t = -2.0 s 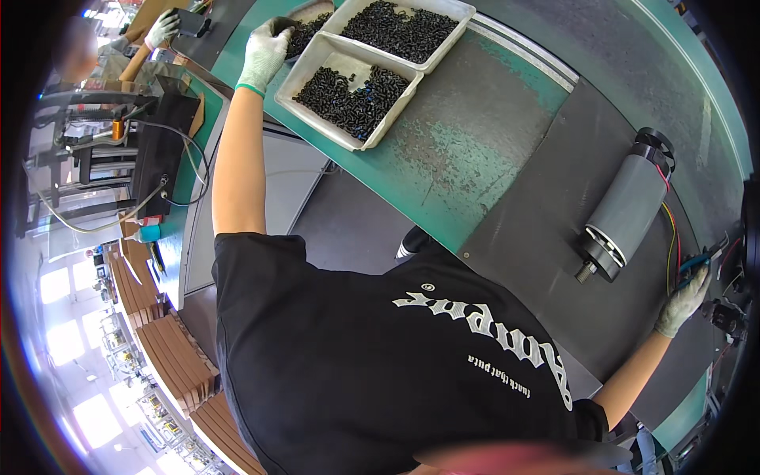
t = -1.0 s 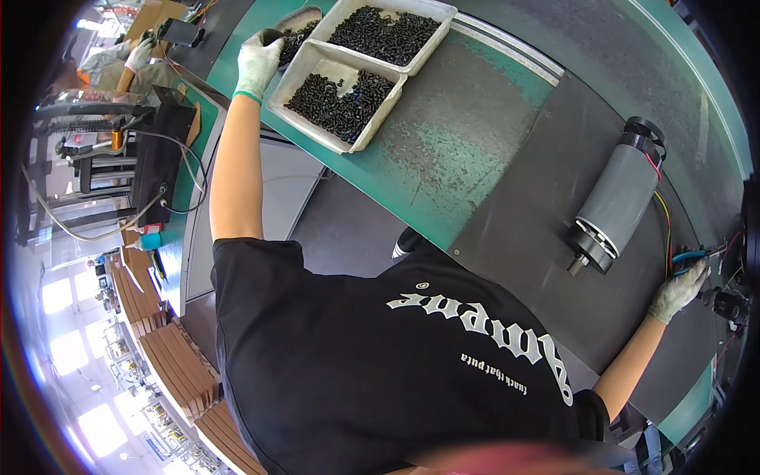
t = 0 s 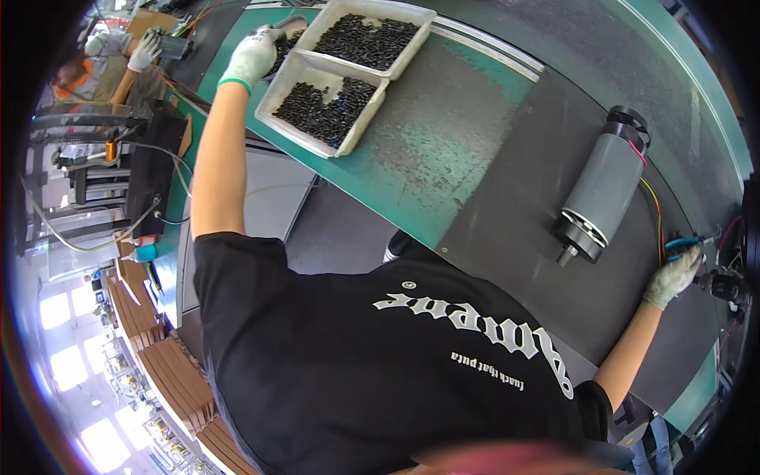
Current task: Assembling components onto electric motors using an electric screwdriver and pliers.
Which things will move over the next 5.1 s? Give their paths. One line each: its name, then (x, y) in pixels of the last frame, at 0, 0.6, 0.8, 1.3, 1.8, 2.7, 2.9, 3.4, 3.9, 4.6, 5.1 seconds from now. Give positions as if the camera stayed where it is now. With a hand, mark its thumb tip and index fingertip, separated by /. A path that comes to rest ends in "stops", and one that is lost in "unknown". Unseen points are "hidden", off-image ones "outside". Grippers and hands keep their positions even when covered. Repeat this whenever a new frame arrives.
grey cylindrical electric motor with wires: (603, 184) (603, 184) (603, 184) (603, 184) (603, 184) (599, 172) (601, 187) (646, 242) (608, 279) (630, 220) (705, 138)
blue-handled pliers: (688, 242) (668, 245) (667, 245) (663, 244) (682, 216) (664, 151) (689, 175) (705, 284) (717, 270) (683, 253) (683, 253)
small black retaining ring: hidden hidden (631, 191) (623, 191) hidden hidden hidden (660, 231) (641, 278) hidden hidden
left hand: (270, 43)/(279, 36) (569, 163)/(576, 151) (640, 184)/(643, 166) (630, 167)/(648, 148) (669, 166)/(670, 156) (634, 132)/(607, 101) (664, 135)/(620, 112) (661, 321)/(705, 213) (576, 345)/(650, 263) (605, 247)/(618, 159) (435, 192)/(437, 177)
right hand: (687, 252)/(697, 245) (660, 246)/(679, 209) (666, 263)/(688, 217) (663, 259)/(685, 207) (681, 222)/(697, 193) (658, 164)/(653, 162) (689, 196)/(679, 158) (699, 323)/(712, 246) (717, 258)/(734, 225) (603, 250)/(605, 228) (713, 141)/(722, 143)

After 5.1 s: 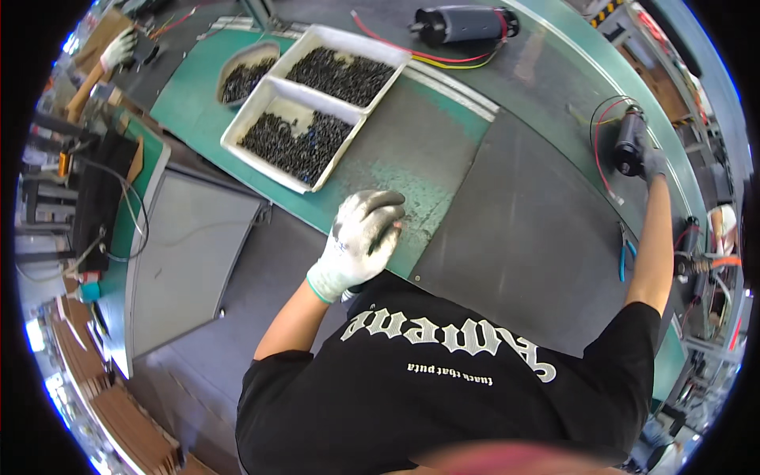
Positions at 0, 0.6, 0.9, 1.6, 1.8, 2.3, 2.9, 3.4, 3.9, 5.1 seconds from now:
grey cylindrical electric motor with wires: (465, 25) (462, 25) (474, 32) (537, 150) (531, 160) (521, 158) stops
black and grey power screwdriver: (686, 265) (686, 265) (686, 265) (686, 265) (686, 265) (686, 265) (671, 236) (644, 283) (657, 260) (637, 255)
left hand: (398, 229)/(400, 215) (389, 225)/(390, 221) (402, 227)/(400, 218) (526, 330)/(523, 309) (418, 181)/(406, 171) (319, 65)/(318, 53) (314, 67)/(314, 62) (325, 59)/(319, 53) (551, 205)/(563, 210) (546, 226)/(546, 229)
right hand: (639, 143)/(647, 143) (380, 24)/(390, 28) (429, 35)/(425, 44) (529, 229)/(546, 241) (502, 235)/(506, 249) (671, 290)/(676, 291) (652, 241)/(657, 219) (632, 290)/(647, 252) (677, 285)/(687, 251) (640, 281)/(652, 257)

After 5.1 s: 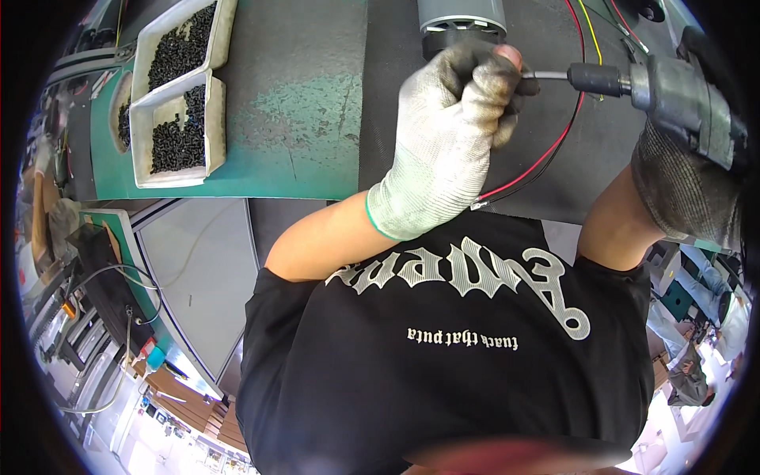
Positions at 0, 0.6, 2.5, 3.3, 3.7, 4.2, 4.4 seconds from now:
grey cylindrical electric motor with wires: (461, 17) (461, 17) outside stops
black and grey power screwdriver: (686, 101) (637, 130) hidden (639, 107) (695, 121) (644, 111) (618, 101)
small black screw: hidden hidden hidden hidden (491, 81) (498, 126) (487, 121)
left hand: (510, 60)/(520, 66) (491, 98)/(503, 133) (487, 96)/(465, 95) (272, 61)/(271, 43) (494, 89)/(466, 49) (490, 115)/(503, 113) (473, 110)/(490, 114)
right hand: (694, 141)/(702, 105) (668, 131)/(674, 96) unknown

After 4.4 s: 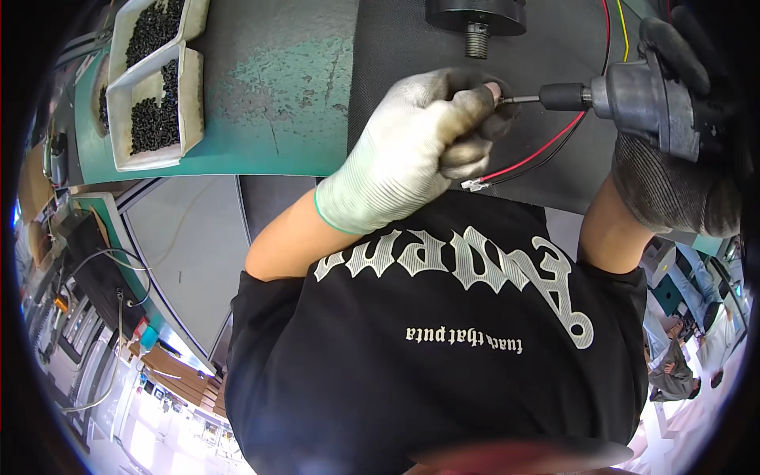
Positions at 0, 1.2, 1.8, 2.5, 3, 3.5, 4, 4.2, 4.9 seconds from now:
blue-handled pliers: (664, 68) (664, 68) (664, 68) (688, 99) (684, 116) (680, 89) (688, 99) (688, 72) (623, 37)
black and grey power screwdriver: (651, 104) (594, 30) hidden hidden hidden hidden hidden hidden hidden
left hand: (485, 88)/(503, 94) (468, 37)/(498, 57) (461, 86)/(444, 80) (98, 110)/(96, 112) (111, 95)/(105, 89) (94, 108)/(99, 103) (86, 90)/(91, 82) (173, 12)/outside outside

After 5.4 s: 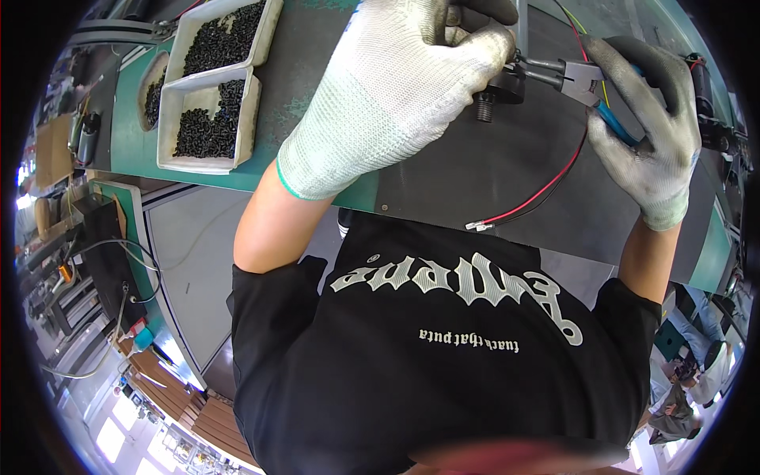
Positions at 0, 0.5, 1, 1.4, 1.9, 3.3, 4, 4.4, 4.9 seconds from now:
grey cylindrical electric motor with wires: (506, 74) (506, 74) (506, 74) (506, 74) (493, 24) (577, 133) (598, 87) (613, 10) outside
blue-handled pliers: (589, 89) (589, 81) (582, 85) (584, 88) outside (699, 112) (638, 96) stops
small black retaining ring: (513, 64) (517, 55) (516, 66) (516, 69) hidden (597, 112) hidden hidden hidden
left hand: (511, 35)/(504, 23) (522, 30)/(505, 19) (520, 38)/(508, 29) (521, 42)/(509, 30) outside (576, 254)/(623, 219) (613, 172)/outside (330, 161)/(312, 137) (309, 160)/(299, 149)
right hand: (609, 109)/(595, 44) (610, 101)/(594, 37) (602, 103)/(587, 41) (601, 106)/(586, 45) (584, 10)/(578, 10) unknown

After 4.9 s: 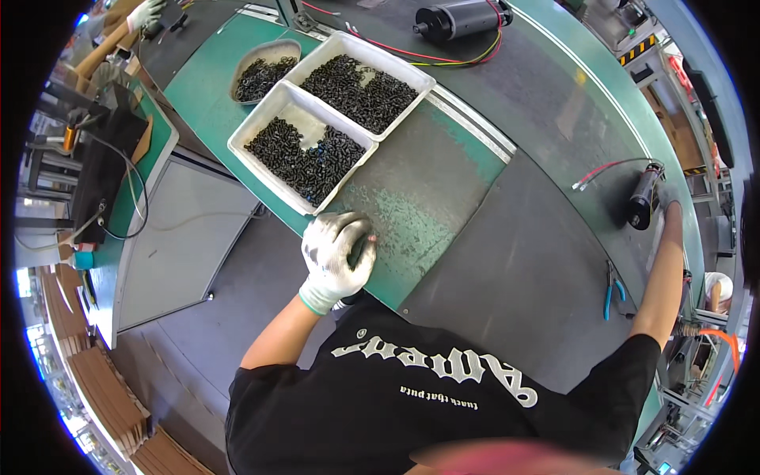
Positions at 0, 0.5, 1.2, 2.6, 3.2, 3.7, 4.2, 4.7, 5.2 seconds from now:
grey cylindrical electric motor with wires: (463, 18) (475, 20) (571, 130) (549, 244) stops
black and grey power screwdriver: (682, 328) (682, 328) (682, 328) (682, 328) (666, 305) (647, 335) (643, 323) (649, 317) (572, 348)
small black screw: hidden hidden hidden hidden hidden hidden hidden (560, 266) (504, 330)
left hand: (366, 240)/(367, 229) (365, 234)/(367, 224) (500, 241)/(501, 196) (314, 63)/(315, 45) (329, 62)/(326, 48) (344, 56)/(342, 45) (419, 108)/(427, 101) (548, 258)/(561, 263) (508, 316)/(502, 327)
right hand: (652, 169)/(648, 178) (418, 17)/(407, 22) (600, 183)/(608, 184) (541, 343)/(528, 324) (653, 304)/(658, 287) (638, 332)/(653, 303) (672, 331)/(677, 295) (676, 305)/(680, 258) (637, 325)/(642, 286)

